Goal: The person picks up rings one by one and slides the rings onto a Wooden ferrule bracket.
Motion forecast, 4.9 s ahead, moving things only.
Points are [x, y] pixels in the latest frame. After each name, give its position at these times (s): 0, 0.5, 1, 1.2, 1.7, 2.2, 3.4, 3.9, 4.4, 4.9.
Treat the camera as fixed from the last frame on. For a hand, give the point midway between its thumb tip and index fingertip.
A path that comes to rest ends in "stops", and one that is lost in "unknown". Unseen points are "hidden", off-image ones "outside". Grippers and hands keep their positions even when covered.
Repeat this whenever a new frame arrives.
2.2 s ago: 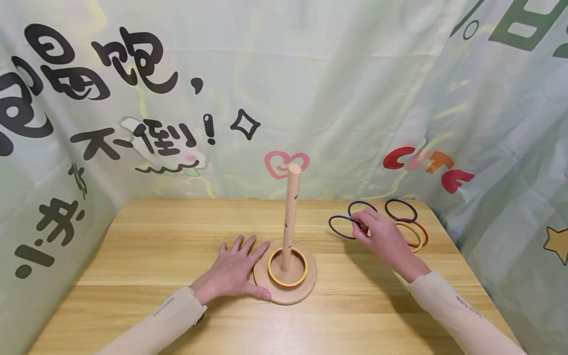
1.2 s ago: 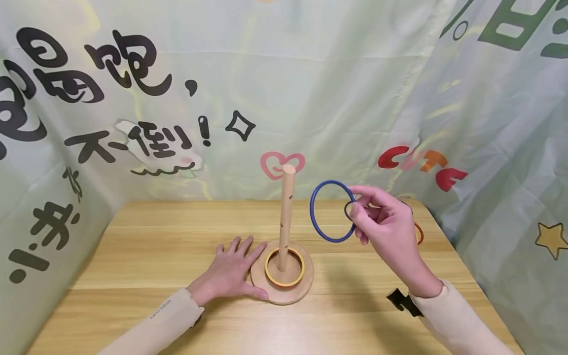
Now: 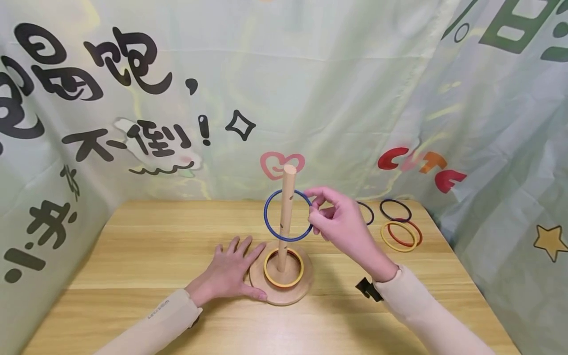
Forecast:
blue plastic ring: [289, 215] [285, 251] [284, 265] stops
blue plastic ring: [360, 213] [360, 213] [360, 213] [360, 213] [360, 213] [360, 213] [356, 216] [349, 224] [342, 245] [329, 247]
right hand: [312, 206] [304, 242] [302, 255] [302, 255] [302, 257] [319, 246] [359, 230] [356, 232] [349, 239] [342, 234]

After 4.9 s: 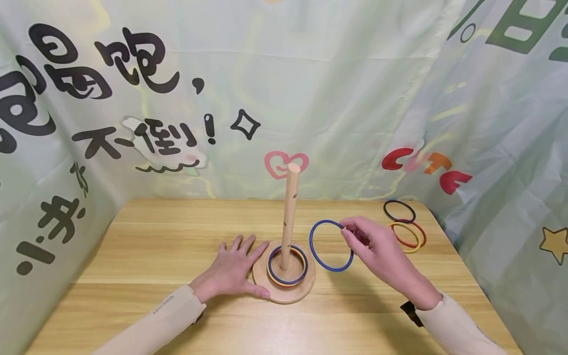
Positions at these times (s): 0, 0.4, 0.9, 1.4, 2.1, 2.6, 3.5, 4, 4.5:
blue plastic ring: [332, 246] [329, 216] [308, 186] [297, 198] [285, 247] [288, 261] stops
right hand: [345, 234] [344, 206] [332, 177] [318, 190] [302, 236] [305, 249] [314, 252] [349, 243] [389, 242]

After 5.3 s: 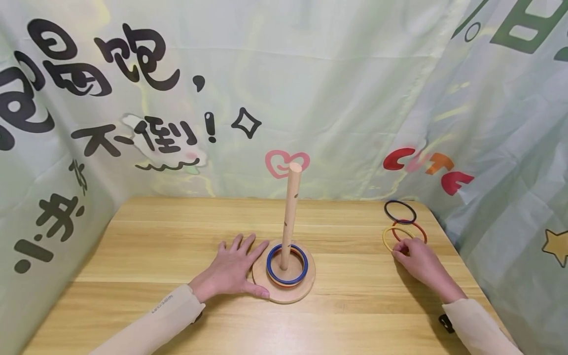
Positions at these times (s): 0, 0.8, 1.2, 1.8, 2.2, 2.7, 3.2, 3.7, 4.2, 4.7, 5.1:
yellow plastic ring: [399, 241] [365, 249] [345, 267] [323, 238] [309, 198] [293, 198] [287, 231] [286, 256] [286, 263] stops
right hand: [400, 255] [383, 249] [362, 255] [345, 226] [336, 187] [318, 189] [308, 223] [305, 248] [305, 256] [315, 253] [349, 242]

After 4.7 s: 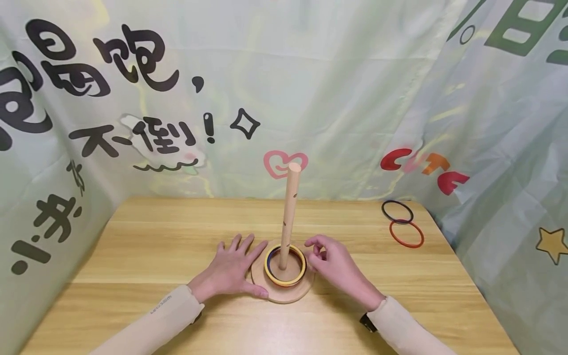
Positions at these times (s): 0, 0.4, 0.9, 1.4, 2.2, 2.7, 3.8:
blue plastic ring: [398, 212] [398, 212] [398, 212] [397, 211] [383, 212] [360, 223] [318, 228]
right hand: [313, 252] [347, 241] [397, 226] [399, 220] [386, 224] [372, 226] [344, 215]

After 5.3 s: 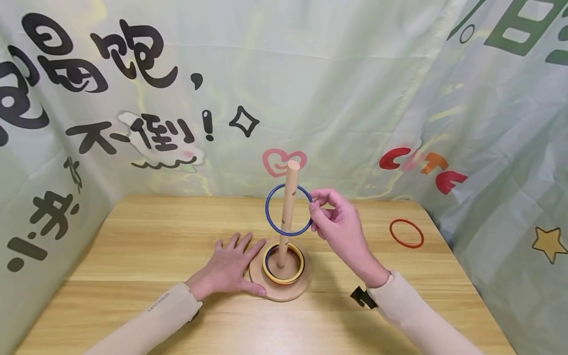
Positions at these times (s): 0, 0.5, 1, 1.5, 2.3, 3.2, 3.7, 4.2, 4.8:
blue plastic ring: [290, 209] [287, 245] [285, 258] stops
red plastic ring: [406, 233] [406, 233] [406, 233] [406, 233] [406, 233] [406, 233] [405, 232] [398, 234] [364, 237]
right hand: [313, 202] [307, 235] [304, 249] [304, 253] [331, 244] [398, 234] [406, 241] [400, 242] [379, 237]

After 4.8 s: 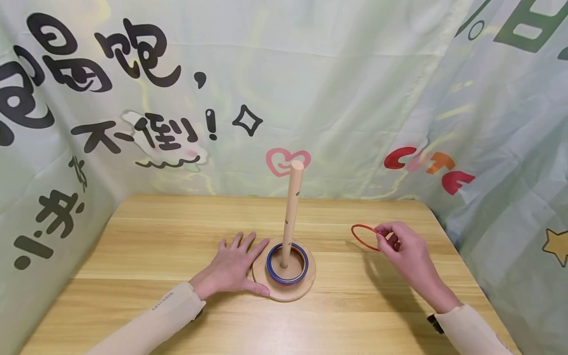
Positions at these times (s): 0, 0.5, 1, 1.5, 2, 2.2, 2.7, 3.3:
red plastic ring: [368, 238] [342, 242] [318, 222] [303, 181] [295, 205] [290, 219] [288, 249] [287, 259]
right hand: [383, 237] [363, 237] [352, 212] [336, 174] [320, 196] [313, 212] [308, 240] [307, 251]

